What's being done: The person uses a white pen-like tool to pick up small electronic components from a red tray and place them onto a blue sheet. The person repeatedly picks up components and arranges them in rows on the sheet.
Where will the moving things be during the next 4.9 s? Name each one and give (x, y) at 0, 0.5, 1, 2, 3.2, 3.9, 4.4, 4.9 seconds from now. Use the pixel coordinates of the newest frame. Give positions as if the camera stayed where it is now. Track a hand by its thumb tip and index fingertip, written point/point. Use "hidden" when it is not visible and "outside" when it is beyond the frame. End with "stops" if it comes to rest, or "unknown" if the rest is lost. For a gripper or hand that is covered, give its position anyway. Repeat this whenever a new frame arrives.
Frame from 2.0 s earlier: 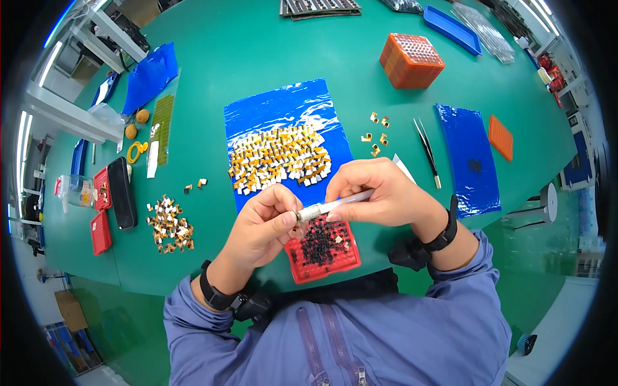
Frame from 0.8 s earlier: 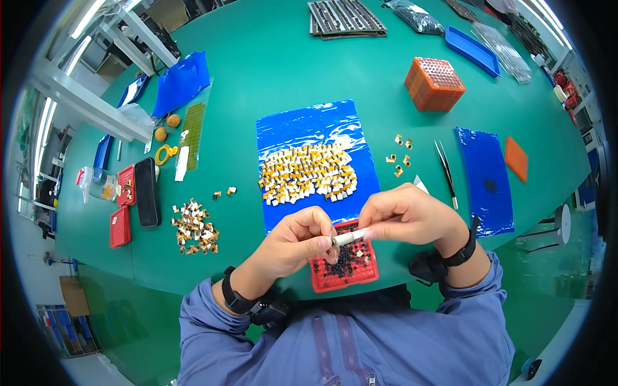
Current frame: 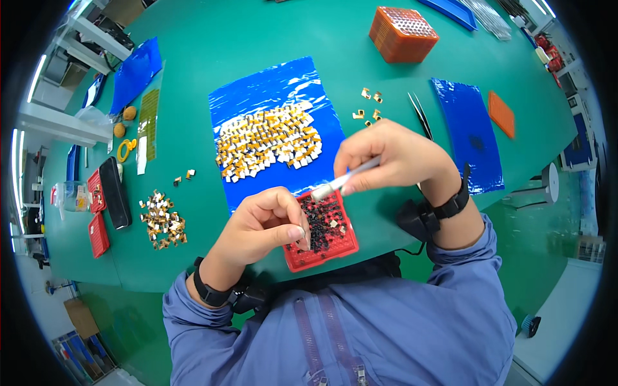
white pen-like tool: (345, 179) (335, 152) (333, 151) (332, 145) (341, 140) (341, 143) stops
small gold and white component: (305, 236) (314, 248) (315, 254) (286, 162) hidden hidden hidden hidden
left hand: (297, 230)/(293, 225) (304, 254)/(306, 249) (306, 260)/(305, 258) (279, 167)/(275, 163) outside outside unknown
right hand: (347, 192)/(345, 179) (334, 164)/(336, 156) (333, 163)/(335, 154) (332, 154)/(334, 147) (337, 150)/(337, 145) (339, 153)/(339, 145) (341, 150)/(343, 143) (336, 156)/(338, 149)

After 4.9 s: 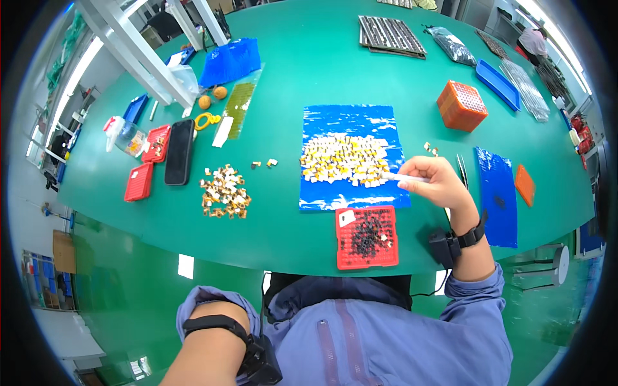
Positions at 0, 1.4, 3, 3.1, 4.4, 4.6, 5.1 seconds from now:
white pen-like tool: (406, 179) (390, 200) (389, 218) (390, 217) (396, 223) (402, 209) (400, 189)
small gold and white component: hidden (242, 199) (359, 223) (360, 223) (369, 235) (369, 246) (370, 246)
right hand: (400, 184)/(402, 180) (391, 207)/(390, 201) (389, 219)/(389, 221) (390, 217)/(390, 219) (398, 234)/(400, 224) (402, 220)/(405, 210) (398, 199)/(405, 193)

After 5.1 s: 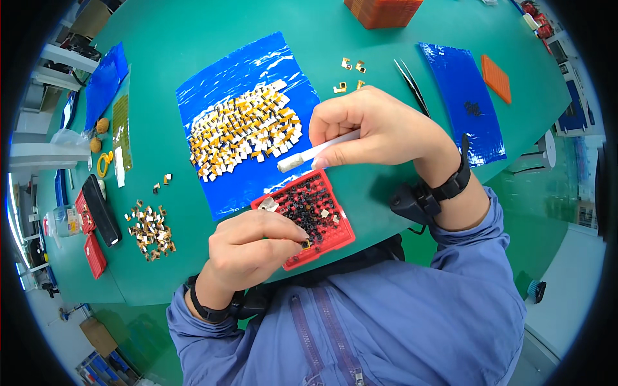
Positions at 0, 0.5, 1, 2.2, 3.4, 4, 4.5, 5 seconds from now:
white pen-like tool: (319, 150) (317, 149) (317, 149) (312, 136) (309, 125) stops
small gold and white component: (306, 244) (306, 246) (302, 247) (242, 156) (248, 151) (254, 157) hidden hidden
left hand: (295, 247)/(295, 248) (296, 252)/(297, 250) (296, 254)/(294, 253) (234, 163)/(232, 158) (242, 155)/(236, 150) (247, 172)/(250, 159) (242, 182)/(245, 170) (236, 195)/(238, 181)
right hand: (320, 166)/(328, 150) (316, 165)/(327, 151) (317, 162)/(326, 150) (312, 150)/(321, 139) (310, 135)/(314, 124) stops

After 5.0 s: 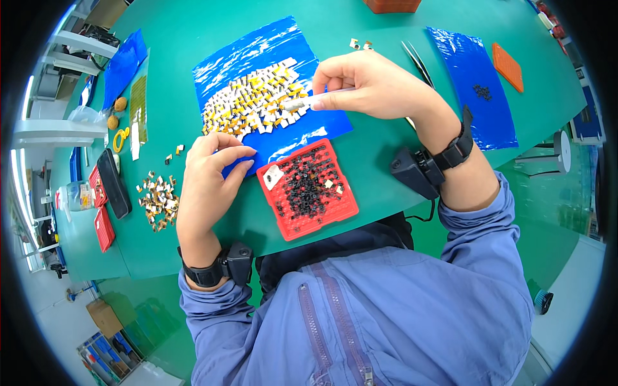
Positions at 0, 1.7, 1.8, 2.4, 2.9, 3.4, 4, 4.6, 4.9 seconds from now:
left hand: (243, 165)/(247, 152) (247, 154)/(243, 149) (248, 154)/(244, 149) (251, 153)/(248, 149) (245, 152)/(242, 149) (246, 150)/(240, 147) (281, 193)/(288, 183) (287, 192)/(294, 178) (248, 190)/(261, 184)

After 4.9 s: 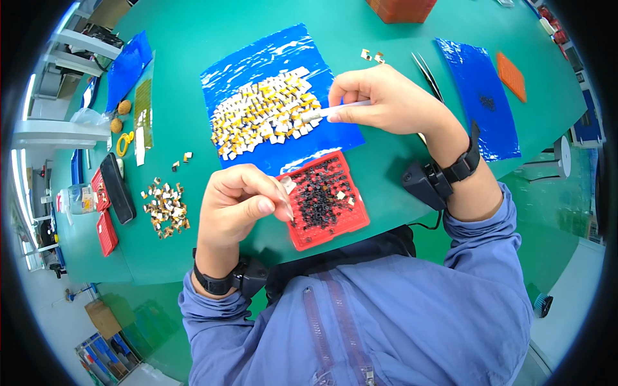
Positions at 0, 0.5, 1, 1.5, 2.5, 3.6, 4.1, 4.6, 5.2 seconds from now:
white pen-like tool: (334, 110) (339, 105) (347, 102) (341, 107) (322, 178) (325, 185) (328, 188) (338, 137) (330, 127)
small gold and white component: hidden hidden hidden hidden (281, 194) hidden (291, 211) (274, 185) (270, 141)
left hand: (265, 203)/(278, 198) (291, 194)/(295, 189) (185, 180)/(177, 171) (161, 177)/(157, 176) (263, 195)/(265, 189) unknown
right hand: (333, 119)/(339, 109) (337, 112)/(345, 104) (342, 110)/(348, 103) (340, 114)/(346, 108) (324, 175)/(319, 178) (329, 185)/(334, 179) (333, 192)/(336, 185) (339, 151)/(343, 137) (328, 135)/(338, 125)

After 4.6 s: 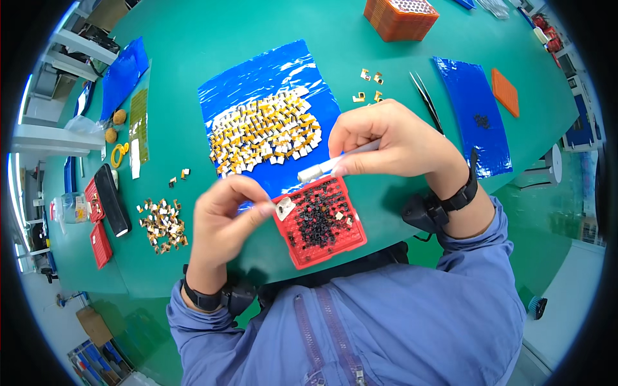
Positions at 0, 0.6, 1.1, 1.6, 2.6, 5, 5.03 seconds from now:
white pen-like tool: (337, 161) (329, 150) (337, 144) (335, 149) (321, 188) (342, 180) (341, 177)
small gold and white component: (274, 207) (267, 160) hidden hidden hidden hidden hidden
left hand: (267, 207)/(261, 201) (259, 162)/(256, 158) (203, 177)/(193, 171) (178, 196)/(175, 194) (269, 201)/(270, 194) (278, 209)/(275, 207) (272, 203)/(270, 201)
right hand: (338, 175)/(342, 160) (328, 159)/(337, 148) (335, 151)/(342, 144) (334, 156)/(340, 148) (320, 182)/(323, 188) (346, 193)/(343, 181) (344, 190)/(343, 177)

